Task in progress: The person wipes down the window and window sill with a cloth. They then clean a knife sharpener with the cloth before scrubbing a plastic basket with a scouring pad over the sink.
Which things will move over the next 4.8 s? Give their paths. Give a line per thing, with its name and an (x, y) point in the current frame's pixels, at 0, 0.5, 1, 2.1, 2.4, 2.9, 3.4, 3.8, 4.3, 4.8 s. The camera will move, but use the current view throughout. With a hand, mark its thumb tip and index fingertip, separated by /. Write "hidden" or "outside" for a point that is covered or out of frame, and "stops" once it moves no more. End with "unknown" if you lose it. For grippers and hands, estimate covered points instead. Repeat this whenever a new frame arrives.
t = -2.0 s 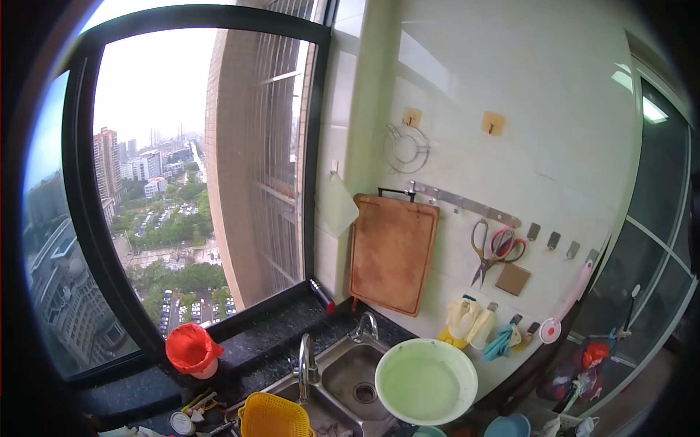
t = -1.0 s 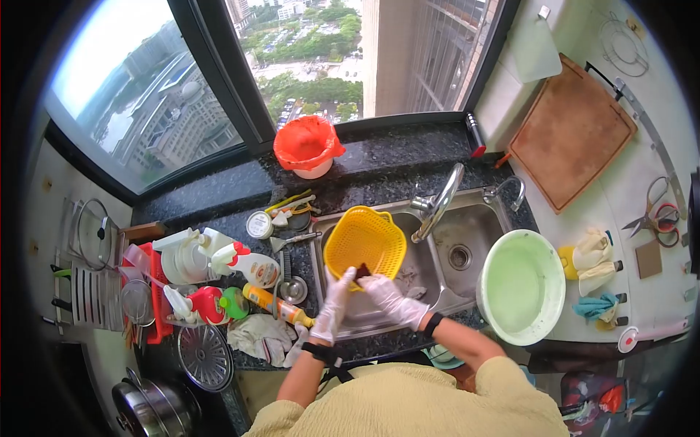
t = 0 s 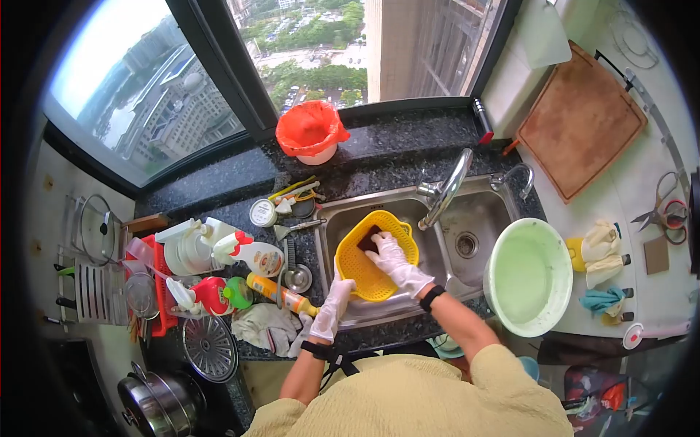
yellow plastic basket: (376, 256) (373, 261) (386, 262) (380, 266) (366, 262) (380, 259) (380, 254) (383, 255) (370, 246) (367, 241)
dark red scouring pad: (370, 239) (391, 272) (345, 253) (331, 261) (348, 251) (327, 253) (336, 250) (323, 256) (325, 284) (344, 296)
left hand: (352, 286)/(346, 263) (346, 286)/(338, 258) (352, 282)/(353, 260) (346, 284)/(341, 259) (341, 287)/(336, 264) (351, 283)/(347, 262) (351, 285)/(346, 265) (353, 290)/(350, 273) (348, 290)/(352, 275) (329, 263)/(347, 260)
right hand: (368, 255)/(371, 239) (394, 275)/(395, 274) (353, 252)/(348, 248) (344, 263)/(337, 258) (359, 255)/(361, 249) (341, 256)/(338, 249) (342, 252)/(336, 234) (337, 256)/(328, 245) (346, 293)/(334, 283) (361, 302)/(351, 294)

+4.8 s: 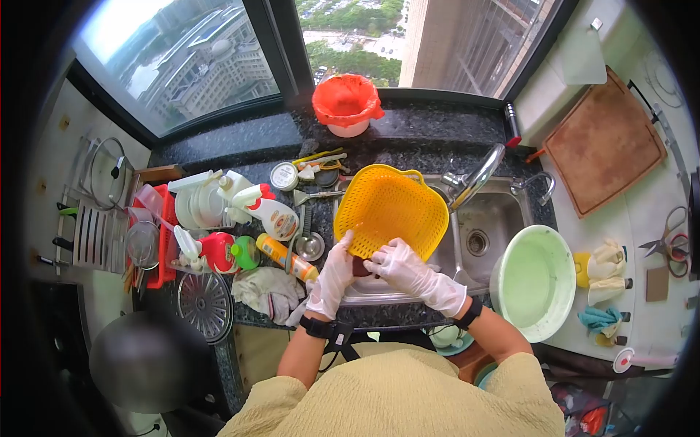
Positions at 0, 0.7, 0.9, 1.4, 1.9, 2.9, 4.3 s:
yellow plastic basket: (390, 216) (375, 204) (370, 202) (360, 210) (363, 228) (374, 228) (386, 232)
dark red scouring pad: (361, 265) (380, 243) (365, 248) (373, 251) (400, 239) (409, 250) (388, 216)
left hand: (350, 232)/(367, 232) (353, 235)/(354, 226) (354, 238)/(352, 232) (352, 250)/(350, 235) (339, 258)/(352, 245) (346, 258)/(353, 248) (363, 262)/(363, 246)
right hand: (378, 274)/(369, 265) (385, 257)/(383, 248) (369, 262)/(369, 252) (387, 264)/(376, 249) (415, 245)/(405, 236) (426, 260)/(413, 248) (390, 222)/(390, 217)

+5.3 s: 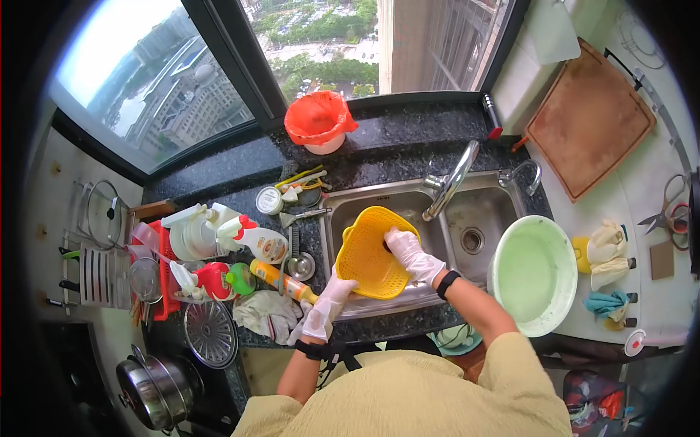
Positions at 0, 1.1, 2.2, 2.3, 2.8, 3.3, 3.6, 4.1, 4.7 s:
yellow plastic basket: (376, 252) (381, 247) (380, 242) (380, 250) (382, 251) (378, 236) (373, 237) (376, 230) (366, 232)
dark red scouring pad: (388, 243) hidden (373, 232) (379, 229) (375, 228) (372, 227) (356, 237) (358, 241) (379, 259)
left hand: (359, 283)/(355, 258) (365, 248)/(357, 223) (378, 263)/(380, 249) (379, 271)/(382, 257) (382, 277)/(385, 257) (380, 271)/(382, 247) (364, 259)/(369, 237) (343, 233)/(356, 226) (335, 230)/(347, 222)
right hand: (391, 239)/(391, 237) (418, 251)/(420, 237) (375, 238)/(377, 234) (377, 238)/(380, 236) (379, 227)/(380, 225) (374, 240)/(375, 233) (362, 251)/(361, 243) (364, 255)/(362, 245) (388, 269)/(381, 261)

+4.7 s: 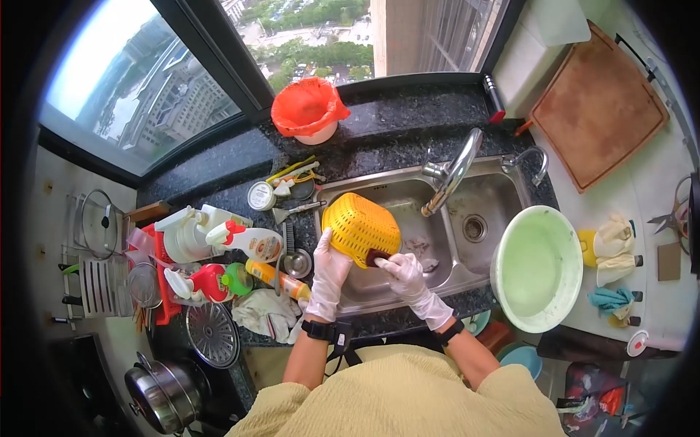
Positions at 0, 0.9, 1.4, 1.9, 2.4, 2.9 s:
yellow plastic basket: (361, 229) (365, 226) (359, 227) (340, 238) (373, 228) (365, 234)
dark red scouring pad: (376, 258) (360, 245) (354, 237) (359, 242) (367, 251) (357, 240)
left hand: (328, 230)/(341, 219) (373, 263)/(365, 236) (367, 268)/(364, 244) (354, 268)/(361, 239) (340, 231)/(365, 222) (344, 246)/(367, 236)
right hand: (386, 268)/(377, 261) (371, 253)/(367, 243) (350, 249)/(354, 235) (363, 257)/(361, 245) (371, 269)/(368, 257) (363, 257)/(358, 244)

